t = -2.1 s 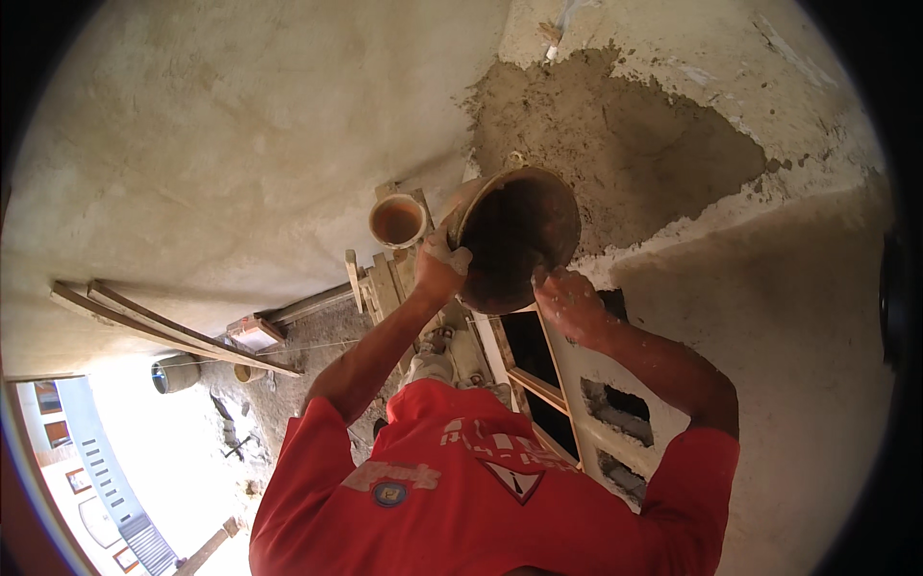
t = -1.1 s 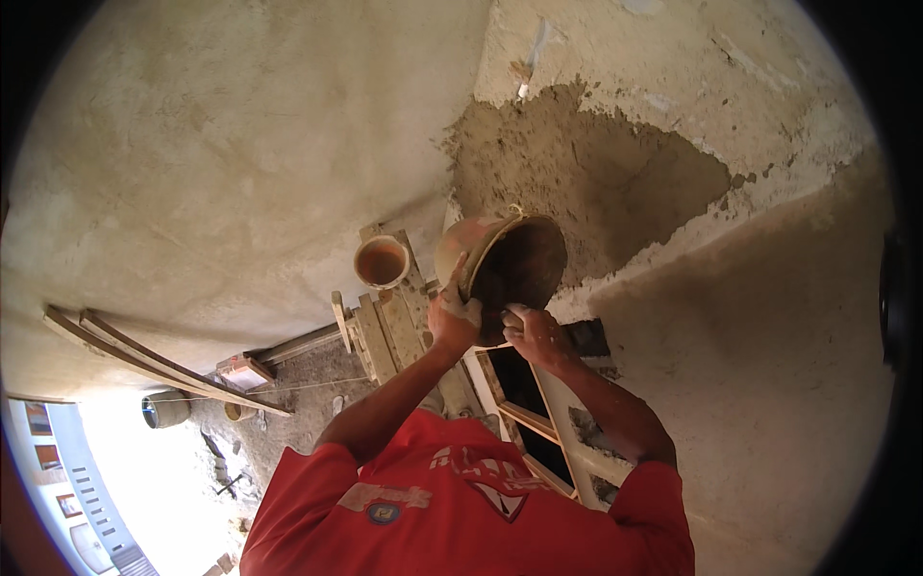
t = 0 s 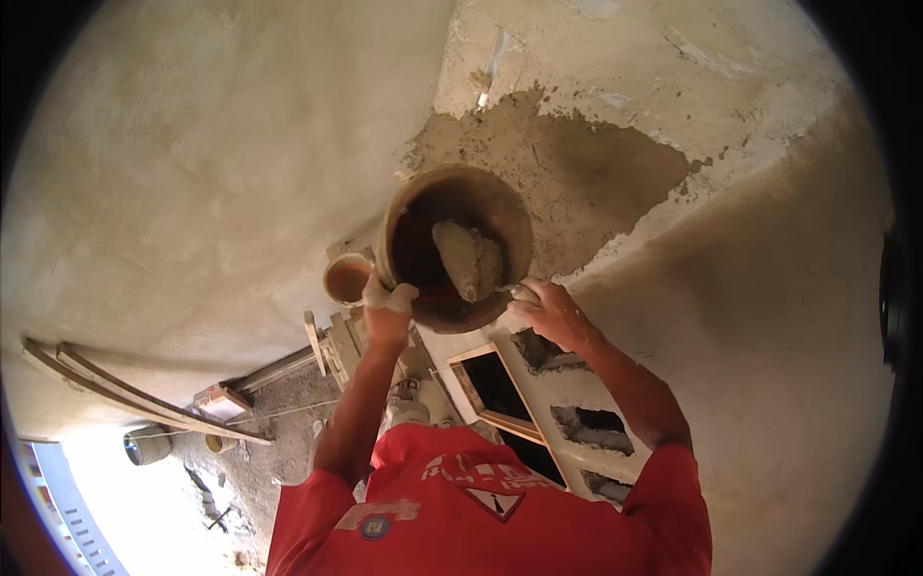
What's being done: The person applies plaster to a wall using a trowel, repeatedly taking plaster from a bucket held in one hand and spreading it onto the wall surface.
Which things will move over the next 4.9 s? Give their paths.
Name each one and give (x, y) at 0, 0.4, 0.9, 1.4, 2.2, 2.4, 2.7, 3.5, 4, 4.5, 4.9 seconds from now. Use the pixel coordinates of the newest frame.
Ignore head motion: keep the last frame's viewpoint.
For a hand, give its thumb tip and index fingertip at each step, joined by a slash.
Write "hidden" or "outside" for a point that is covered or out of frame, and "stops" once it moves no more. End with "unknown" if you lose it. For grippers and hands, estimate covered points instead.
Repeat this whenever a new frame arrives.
mortar-stained reddish bucket: (454, 248) (372, 287) (371, 312) (418, 328) (294, 359) (295, 358) (320, 349) (373, 361) (405, 350) (479, 310) (482, 287)
wooden-handled trowel: (486, 279) (388, 230) (697, 126) (532, 319) (545, 174) (561, 187) (610, 209) (668, 184) (567, 367) (507, 268) (497, 304)
left hand: (413, 286)/(409, 261) (346, 326)/(332, 303) (349, 357)/(339, 336) (376, 326)/(368, 301) (277, 367)/(264, 363) (273, 371)/(261, 371) (295, 359)/(283, 361) (338, 370)/(326, 369) (360, 362)/(350, 360) (440, 305)/(423, 296) (464, 299)/(447, 287)
right hand: (513, 310)/(521, 295) (491, 268)/(465, 209) (703, 158)/(703, 148) (551, 339)/(551, 320) (548, 197)/(557, 187) (567, 211)/(577, 201) (619, 240)/(632, 222) (656, 189)/(662, 169) (587, 383)/(574, 365) (528, 318)/(521, 287) (514, 325)/(506, 315)

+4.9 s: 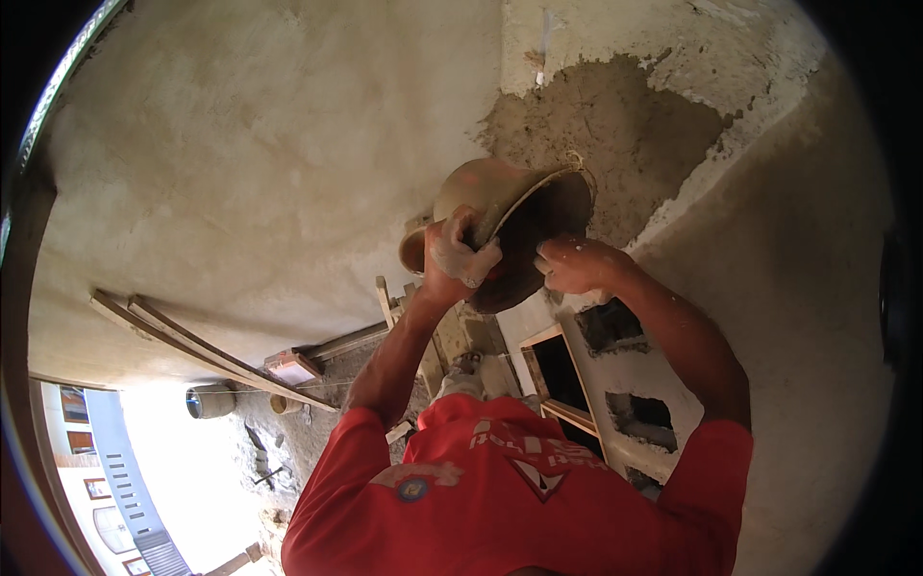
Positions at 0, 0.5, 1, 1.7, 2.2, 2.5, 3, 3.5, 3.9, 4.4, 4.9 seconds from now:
mortar-stained reddish bucket: (511, 228) (517, 205) (533, 198) (541, 193) (514, 196) (518, 185) (472, 217) (485, 251) (506, 261) (518, 244) (520, 228)
wooden-handled trowel: (541, 259) (538, 217) (560, 249) (564, 236) (531, 251) (540, 222) (570, 171) (787, 144) (666, 265) (564, 270) (536, 257)
left hand: (493, 237)/(478, 226) (453, 194)/(438, 192) (476, 197)/(460, 196) (506, 200)/(487, 190) (518, 203)/(500, 193) (470, 188)/(457, 189) (424, 221)/(412, 228) (432, 262)/(422, 265) (455, 268)/(444, 267) (455, 256)/(440, 250) (460, 222)/(445, 217)
right hand: (557, 282)/(549, 271) (564, 249)/(558, 226) (577, 278)/(570, 249) (580, 262)/(574, 241) (538, 265)/(536, 251) (571, 260)/(571, 253) (636, 239)/(637, 190) (782, 168)/(783, 160) (695, 287)/(696, 270) (569, 304)/(565, 287) (564, 278)/(559, 263)

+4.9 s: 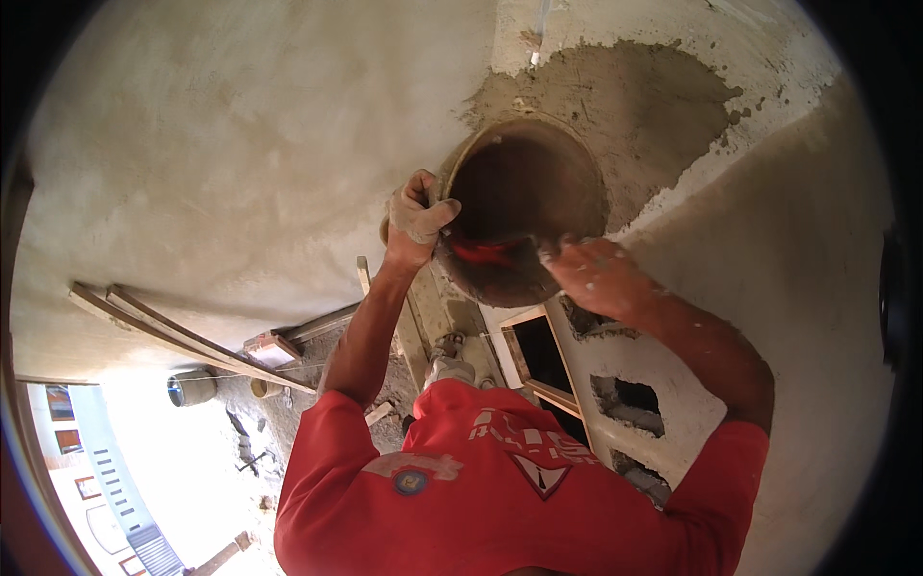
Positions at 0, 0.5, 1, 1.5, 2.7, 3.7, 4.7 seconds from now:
mortar-stained reddish bucket: (519, 212) (527, 208) (529, 187) (528, 177) (518, 179) (425, 203) (351, 316)
wooden-handled trowel: (534, 242) (564, 221) (578, 171) (574, 158) (570, 234) (588, 163) (688, 123)
left hand: (456, 203)/(440, 197) (468, 196)/(450, 192) (484, 191)/(469, 190) (488, 188)/(471, 186) (482, 187)/(459, 179) (385, 204)/(373, 213) (360, 307)/(353, 309)
right hand: (562, 264)/(558, 249) (592, 254)/(573, 224) (595, 231)/(587, 190) (591, 206)/(589, 176) (597, 250)/(594, 236) (617, 216)/(620, 191) (696, 153)/(699, 153)

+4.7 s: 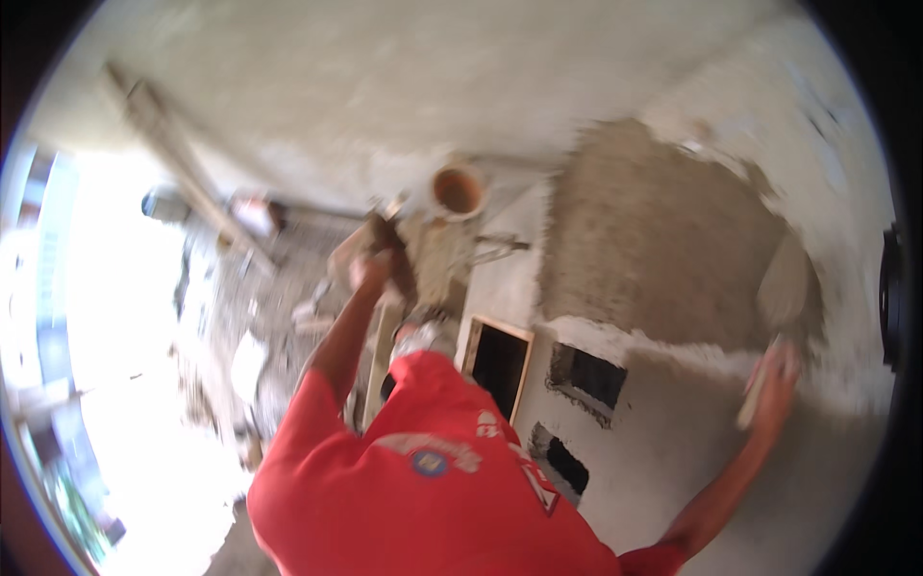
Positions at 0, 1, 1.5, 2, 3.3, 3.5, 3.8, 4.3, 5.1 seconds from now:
mortar-stained reddish bucket: (374, 256) (244, 333) (320, 355) stops
wooden-handled trowel: (777, 317) (539, 369) (518, 383) (505, 451) (429, 478) (410, 480) (368, 469) (361, 517) (342, 502)
left hand: (386, 251)/(377, 247) (217, 346)/(219, 348) (380, 327)/(381, 319) (423, 267)/(421, 259) (457, 273)/(455, 267) (480, 284)/(479, 278) (516, 334)/(514, 325) (496, 393)/(495, 384) (500, 423)/(498, 412)
right hand: (766, 344)/(765, 341) (539, 375)/(544, 368) (525, 403)/(529, 404) (500, 462)/(498, 468) (423, 478)/(419, 481) (405, 480)/(398, 482) (366, 467)/(357, 465) (356, 515)/(349, 514) (336, 501)/(329, 497)

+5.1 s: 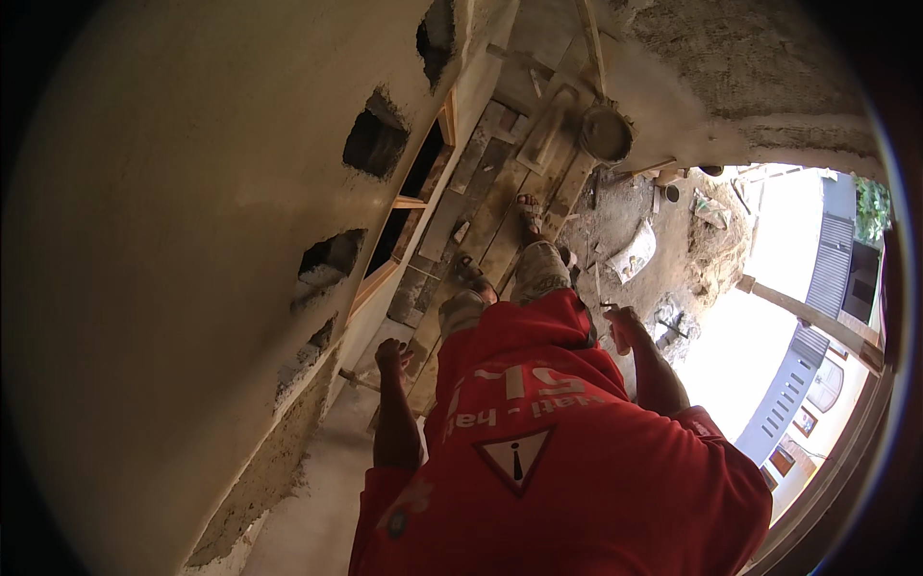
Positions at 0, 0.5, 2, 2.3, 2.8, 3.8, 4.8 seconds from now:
wooden-handled trowel: (601, 302) (607, 245) (601, 143) (585, 143) (504, 176) (445, 242) (450, 214)
gray bucket of plaster: (606, 134) (606, 134) (599, 137) (573, 141) (492, 180) (446, 255) (460, 210)
left hand: (396, 338)/(396, 337) (417, 295)/(410, 295) (457, 372)/(448, 375) (480, 372)/(472, 374) (509, 381)/(505, 382) (514, 401)/(515, 399) (603, 363)/(605, 361)
right hand: (606, 312)/(609, 318) (610, 256)/(612, 264) (613, 129)/(611, 131) (596, 126)/(586, 126) (505, 156)/(500, 158) (428, 264)/(428, 255) (462, 213)/(456, 204)

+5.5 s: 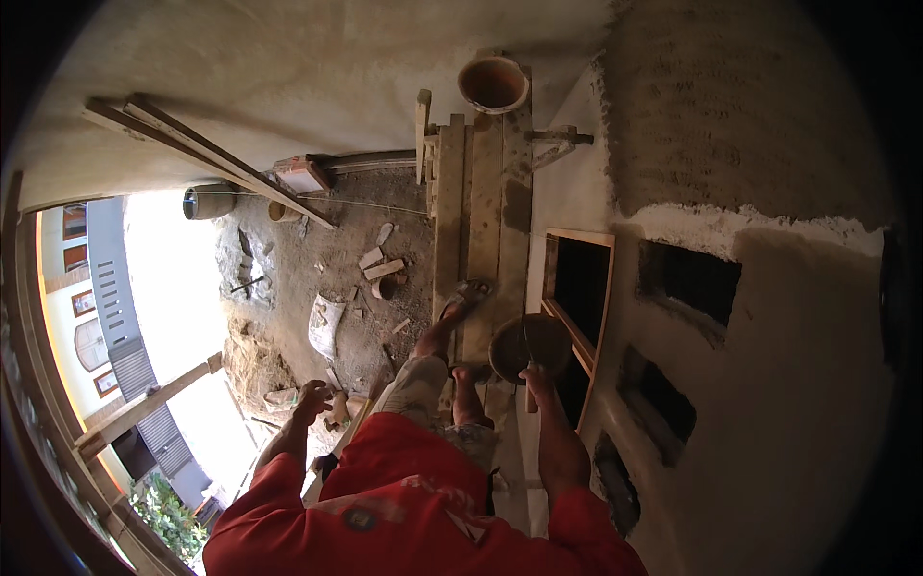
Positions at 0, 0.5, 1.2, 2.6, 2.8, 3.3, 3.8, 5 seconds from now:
wooden-handled trowel: (529, 361) (496, 253) (532, 221) (538, 232) (525, 235) (502, 239) (489, 239) (494, 234)
gray bucket of plaster: (529, 348) (487, 241) (478, 223) stops
left hand: (329, 395)/(325, 385) (320, 416)/(318, 413) (455, 331)/(456, 325) (509, 326)/(511, 327) stops
right hand: (520, 372)/(529, 364) (484, 252)/(495, 252) (528, 243)/(541, 236) (541, 253)/(545, 244) (527, 254)/(529, 251) (506, 257)/(506, 249) (494, 262)/(494, 252) (498, 250)/(500, 248)

